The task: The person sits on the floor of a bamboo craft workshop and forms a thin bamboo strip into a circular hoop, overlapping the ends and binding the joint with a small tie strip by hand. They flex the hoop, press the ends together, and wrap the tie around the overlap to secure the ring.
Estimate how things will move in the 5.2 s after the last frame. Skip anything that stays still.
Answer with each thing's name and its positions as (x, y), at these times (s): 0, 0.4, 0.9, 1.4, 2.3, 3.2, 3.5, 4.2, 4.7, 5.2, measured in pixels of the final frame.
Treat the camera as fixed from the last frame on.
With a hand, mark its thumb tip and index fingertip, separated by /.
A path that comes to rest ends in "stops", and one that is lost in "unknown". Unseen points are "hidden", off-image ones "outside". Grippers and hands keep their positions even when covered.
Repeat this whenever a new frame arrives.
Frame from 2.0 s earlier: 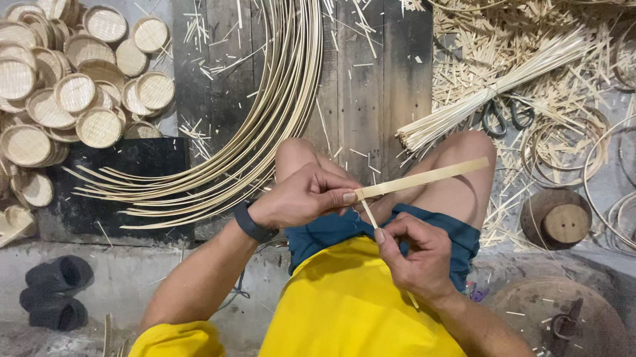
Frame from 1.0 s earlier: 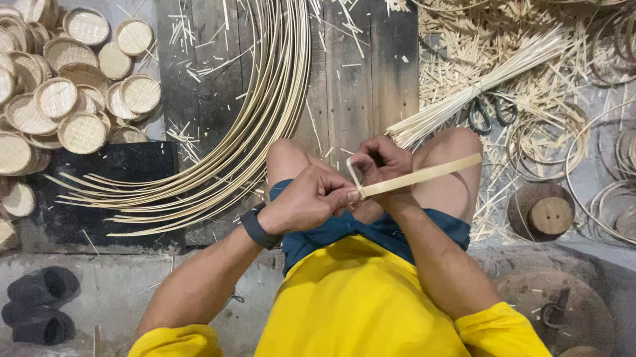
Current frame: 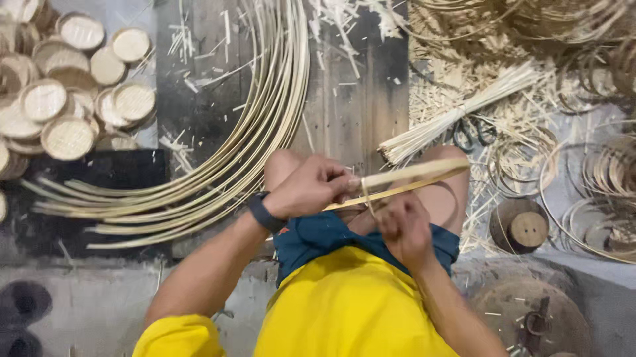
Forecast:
bamboo hoop: (397, 181) (403, 185) (362, 127) (414, 187) (333, 131) (377, 256) (312, 177) (275, 177) (275, 181) (280, 177)
thin bamboo tie strip: (370, 203) (345, 178) (355, 176) (368, 197) (289, 171) (322, 165) (321, 161) (365, 155) (364, 158) (376, 157)
left hand: (356, 184)/(357, 193) (351, 204)/(356, 207) (334, 174)/(346, 167) (362, 208)/(369, 206) (287, 178)/(278, 166) (326, 173)/(329, 166) (319, 151)/(320, 154) (357, 132)/(371, 142) (358, 137)/(363, 143) (365, 144)/(374, 157)
right hand: (396, 200)/(399, 206) (331, 123)/(327, 133) (355, 218)/(349, 209) (345, 167)/(339, 171) (286, 171)/(276, 168) (327, 156)/(333, 150) (333, 157)/(330, 150) (371, 155)/(377, 153) (367, 163)/(372, 159) (373, 167)/(381, 162)

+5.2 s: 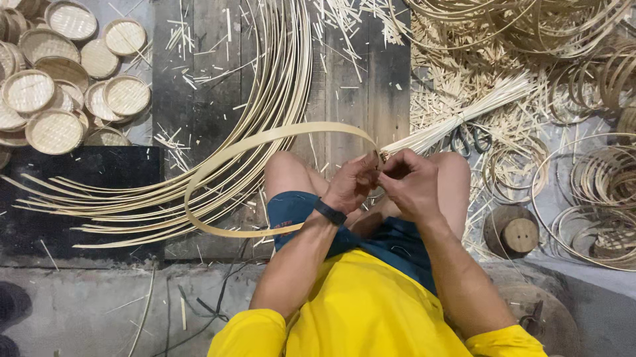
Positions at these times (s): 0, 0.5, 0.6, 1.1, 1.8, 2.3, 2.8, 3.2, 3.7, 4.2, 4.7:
bamboo hoop: (283, 178) (296, 163) (299, 164) (309, 103) (427, 197) (428, 211) (425, 210) (424, 211) (408, 192) (385, 149) (383, 123)
thin bamboo tie strip: (381, 161) (389, 185) (390, 188) (387, 161) (348, 171) (351, 180) hidden hidden hidden hidden hidden
left hand: (370, 148)/(379, 160) (389, 186)/(397, 194) (391, 192)/(395, 199) (377, 158)/(385, 173) (350, 148)/(357, 151) (358, 162)/(361, 169) (349, 118)/(354, 173) (337, 122)/(358, 176) (333, 136)/(339, 157) (284, 108)/(303, 121) (279, 89)/(286, 113)
right hand: (378, 171)/(385, 166) (393, 194)/(386, 190) (394, 197)/(385, 192) (396, 170)/(396, 168) (382, 168)/(401, 138) (378, 172)/(381, 163) (347, 176)/(380, 151) (346, 172)/(379, 156) (416, 119)/(426, 113) (488, 115)/(458, 126) (495, 115)/(458, 129)

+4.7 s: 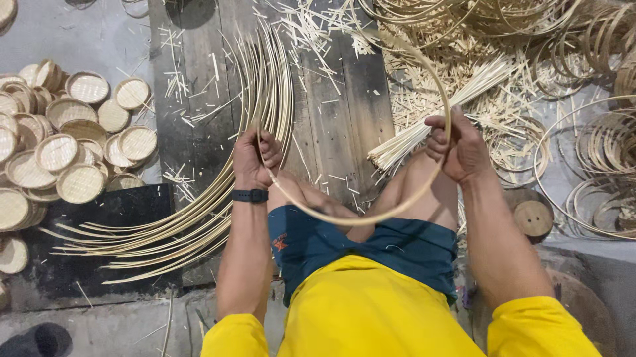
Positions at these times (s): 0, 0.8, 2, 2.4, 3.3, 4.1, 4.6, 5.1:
bamboo hoop: (354, 127) (372, 128) hidden hidden hidden hidden hidden hidden
long flat bamboo strip: hidden hidden hidden (246, 199) (244, 206) (311, 200) (346, 208) (370, 192)
left hand: (255, 113)/(264, 133) (268, 126)/(276, 149) (248, 180)/(235, 176) (252, 197)/(244, 188) (253, 206)/(254, 198) (206, 217)/(176, 225) (104, 207)/(113, 189) (188, 180)/(200, 188)
right hand: (458, 101)/(428, 121) (482, 110)/(464, 134) (506, 138)/(497, 136) (404, 196)/(408, 197) (437, 154)/(419, 156) (629, 168)/(627, 167) (546, 146)/(550, 140) (500, 132)/(494, 120)

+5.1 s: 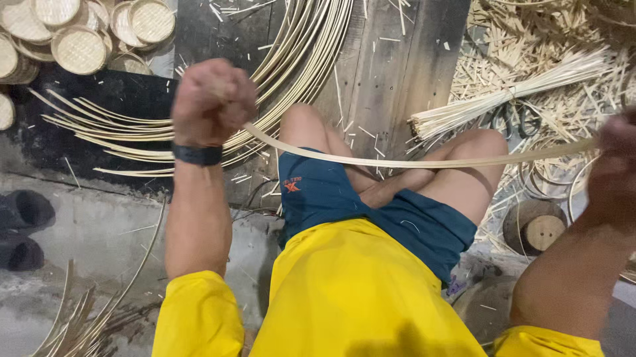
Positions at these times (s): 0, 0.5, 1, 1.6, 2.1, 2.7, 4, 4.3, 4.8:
long flat bamboo strip: (417, 164) (386, 151) (392, 152) (401, 155) (400, 158) (407, 156) (446, 144) (426, 135) (322, 74)
left hand: (217, 86)/(229, 99) (388, 125)/(380, 137) (396, 135)/(388, 145) (383, 141)/(390, 145) (378, 151)/(382, 150) (388, 147)/(391, 157) (375, 135)/(394, 142) (346, 127)/(364, 132) (210, 82)/(232, 81)
right hand: (579, 140)/(581, 124) (435, 152)/(400, 144) (422, 150)/(407, 137) (422, 153)/(431, 135) (420, 165)/(431, 146) (408, 158)/(436, 136) (525, 106)/(520, 91) (538, 98)/(514, 84) (404, 129)/(404, 125)

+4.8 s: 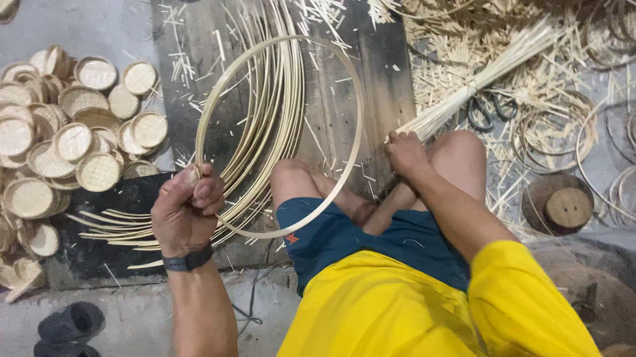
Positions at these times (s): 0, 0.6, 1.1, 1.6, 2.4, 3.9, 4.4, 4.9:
long flat bamboo strip: (280, 137) (382, 174) (402, 180) (402, 177) (400, 174) (353, 146) (364, 133) (352, 139)
thin bamboo tie strip: hidden (403, 185) (372, 213) (368, 210) (352, 180) (327, 161) (352, 175) (341, 176)
left hand: (187, 177)/(206, 169) (339, 182)/(350, 182) (353, 205)/(363, 208) (352, 202)/(363, 203) (353, 199)/(364, 192) (341, 186)/(347, 182) (329, 169)/(335, 169) (345, 187)/(351, 182)
right hand: (385, 150)/(384, 146) (407, 197)/(402, 185) (375, 217)/(379, 222) (373, 216)/(380, 221) (363, 180)/(369, 168) (352, 186)/(339, 175) (373, 180)/(366, 179) (354, 181)/(343, 165)

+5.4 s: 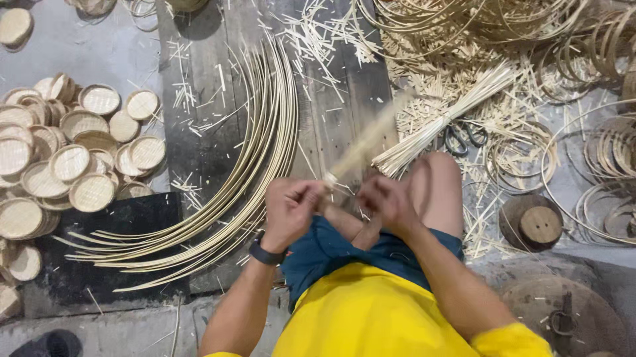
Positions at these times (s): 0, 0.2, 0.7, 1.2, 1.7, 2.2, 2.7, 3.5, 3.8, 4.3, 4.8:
long flat bamboo strip: (358, 149) (410, 190) (339, 149) (374, 145) (337, 151) (338, 161) (332, 154) (246, 213) (271, 238) (258, 215) (257, 204)
thin bamboo tie strip: (343, 188) (348, 137) (300, 183) (347, 179) (300, 175) (316, 184) (284, 192) (329, 181) (301, 153) (342, 181) (347, 184)
left hand: (324, 189)/(329, 188) (360, 218)/(369, 215) (344, 199)/(348, 195) (332, 186)/(339, 186) (336, 196)/(342, 192) (313, 192)/(307, 178) (285, 200)/(275, 189) (323, 176)/(326, 172) (337, 174)/(341, 169) (336, 161)/(338, 170) (341, 165)/(346, 173)
right hand: (358, 193)/(353, 193) (333, 165)/(334, 173) (347, 189)/(345, 177) (360, 184)/(355, 183) (342, 193)/(334, 189) (335, 186)/(330, 189) (280, 189)/(269, 188) (336, 182)/(336, 178) (340, 178)/(347, 174) (344, 183)/(350, 181) (350, 190)/(356, 184)

